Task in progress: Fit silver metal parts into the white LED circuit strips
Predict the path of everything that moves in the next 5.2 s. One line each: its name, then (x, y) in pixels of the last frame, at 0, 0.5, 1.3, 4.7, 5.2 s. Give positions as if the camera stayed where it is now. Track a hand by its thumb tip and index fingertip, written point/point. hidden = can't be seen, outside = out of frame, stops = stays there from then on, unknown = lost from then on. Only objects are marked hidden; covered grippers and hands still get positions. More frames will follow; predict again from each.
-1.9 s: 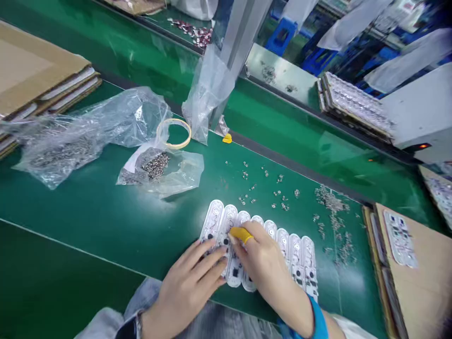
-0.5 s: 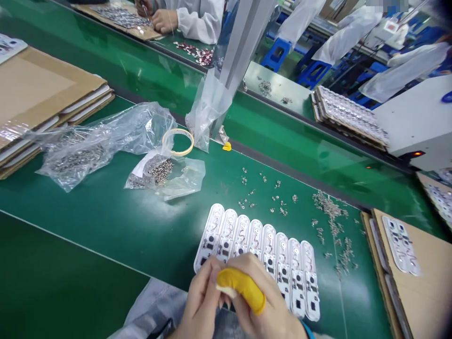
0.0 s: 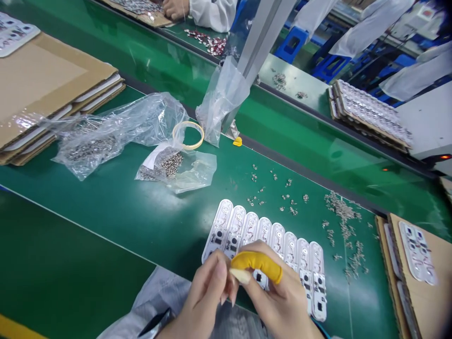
small silver metal part: (230, 269) (225, 243) (221, 228) hidden hidden
small silver metal part: hidden hidden hidden (351, 249) (313, 334)
left hand: (226, 260)/(227, 290) (222, 263)/(220, 283) (212, 259)/(214, 254) unknown
right hand: (236, 267)/(233, 274) (228, 244)/(227, 248) (225, 233)/(224, 251) (354, 249)/(359, 258) outside/(320, 338)

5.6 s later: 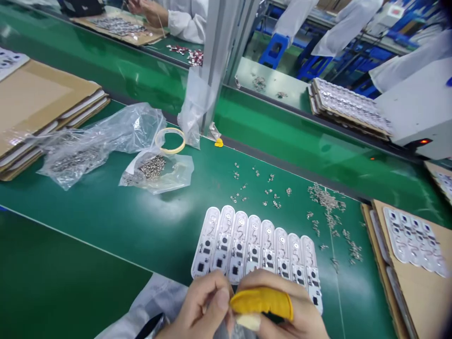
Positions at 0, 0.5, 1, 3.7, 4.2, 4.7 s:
small silver metal part: (232, 314) (206, 235) (204, 234) hidden hidden hidden
left hand: (225, 291)/(231, 317) (200, 278)/(210, 264) (201, 276)/(210, 265) unknown
right hand: (239, 319)/(235, 312) (212, 230)/(203, 236) (211, 230)/(204, 234) (304, 264)/(295, 258) unknown

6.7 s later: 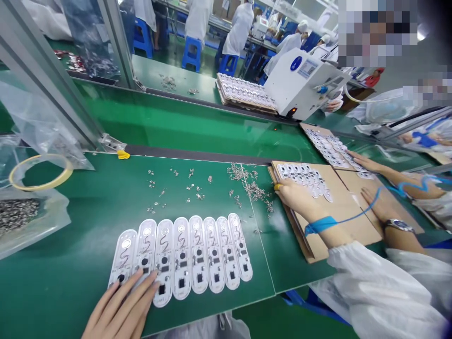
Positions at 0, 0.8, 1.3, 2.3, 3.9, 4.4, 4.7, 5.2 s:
small silver metal part: (275, 190) outside (154, 252) (158, 250) hidden hidden hidden hidden
small silver metal part: hidden hidden hidden hidden (249, 164) (228, 186) (174, 310) (171, 272)
left hand: (147, 312)/(160, 286) (142, 331)/outside (151, 308)/(166, 294) (156, 305)/(170, 290) unknown
right hand: (280, 190)/(277, 195) outside (156, 249)/(154, 255) (161, 249)/(155, 255) (250, 164)/(249, 162) (229, 187)/(226, 187) unknown

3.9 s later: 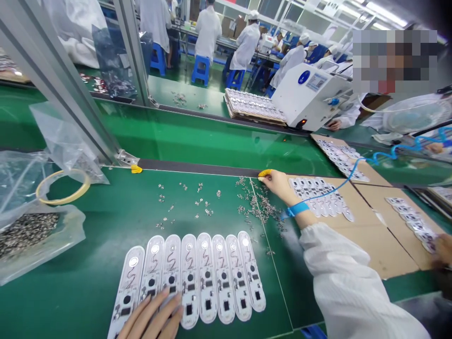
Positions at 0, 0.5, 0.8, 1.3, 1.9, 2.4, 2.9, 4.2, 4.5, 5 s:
small silver metal part: (258, 178) (238, 205) outside (179, 300) (181, 269) hidden hidden hidden hidden hidden
small silver metal part: hidden hidden hidden hidden hidden hidden (265, 181) outside outside (200, 267)
right hand: (260, 178)/(259, 176) (239, 205)/(236, 205) unknown

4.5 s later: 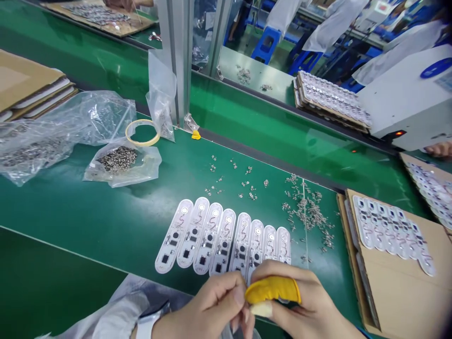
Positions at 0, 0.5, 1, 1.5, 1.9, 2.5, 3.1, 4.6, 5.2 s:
small silver metal part: (248, 305) (243, 239) (241, 238) (240, 237) hidden hidden hidden hidden hidden
small silver metal part: hidden hidden hidden hidden hidden hidden (294, 271) (257, 248) (254, 248)
left hand: (248, 286)/(244, 319) (244, 287)/(251, 280) (243, 287)/(251, 280) (243, 289)/(252, 282) outside/(258, 281) (240, 293)/(257, 282) (277, 296)/(287, 290) (257, 297)/(265, 292) (255, 293)/(270, 292)
right hand: (253, 307)/(248, 312) (242, 237)/(240, 242) (249, 238)/(241, 243) (242, 237)/(237, 242) (344, 192)/(339, 190) (328, 192)/(325, 195) (300, 271)/(291, 270) (261, 247)/(255, 251) (259, 248)/(252, 249)

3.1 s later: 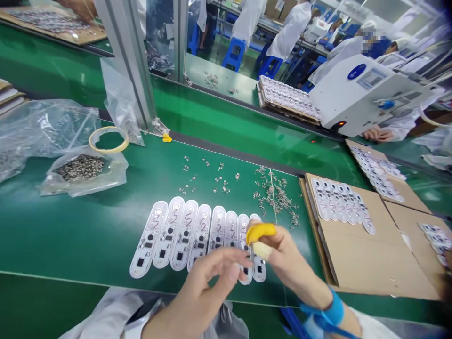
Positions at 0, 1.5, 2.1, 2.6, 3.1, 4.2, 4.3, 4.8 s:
small silver metal part: (251, 245) (230, 236) (228, 236) hidden hidden hidden hidden hidden
small silver metal part: hidden hidden hidden hidden (273, 223) (257, 281) (257, 284) (245, 240)
left hand: (237, 269)/(249, 264) (232, 281)/(240, 275) (228, 276)/(243, 273) (246, 292)/(262, 279) (258, 300)/(264, 277) (259, 278)/(256, 305) (259, 282)/(253, 307) (249, 290)/(260, 288)
right hand: (254, 243)/(251, 245) (234, 234)/(229, 239) (234, 236)/(227, 238) (294, 213)/(291, 209) (279, 224)/(276, 230) (262, 286)/(263, 280) (262, 289)/(261, 285) (248, 240)/(246, 243)

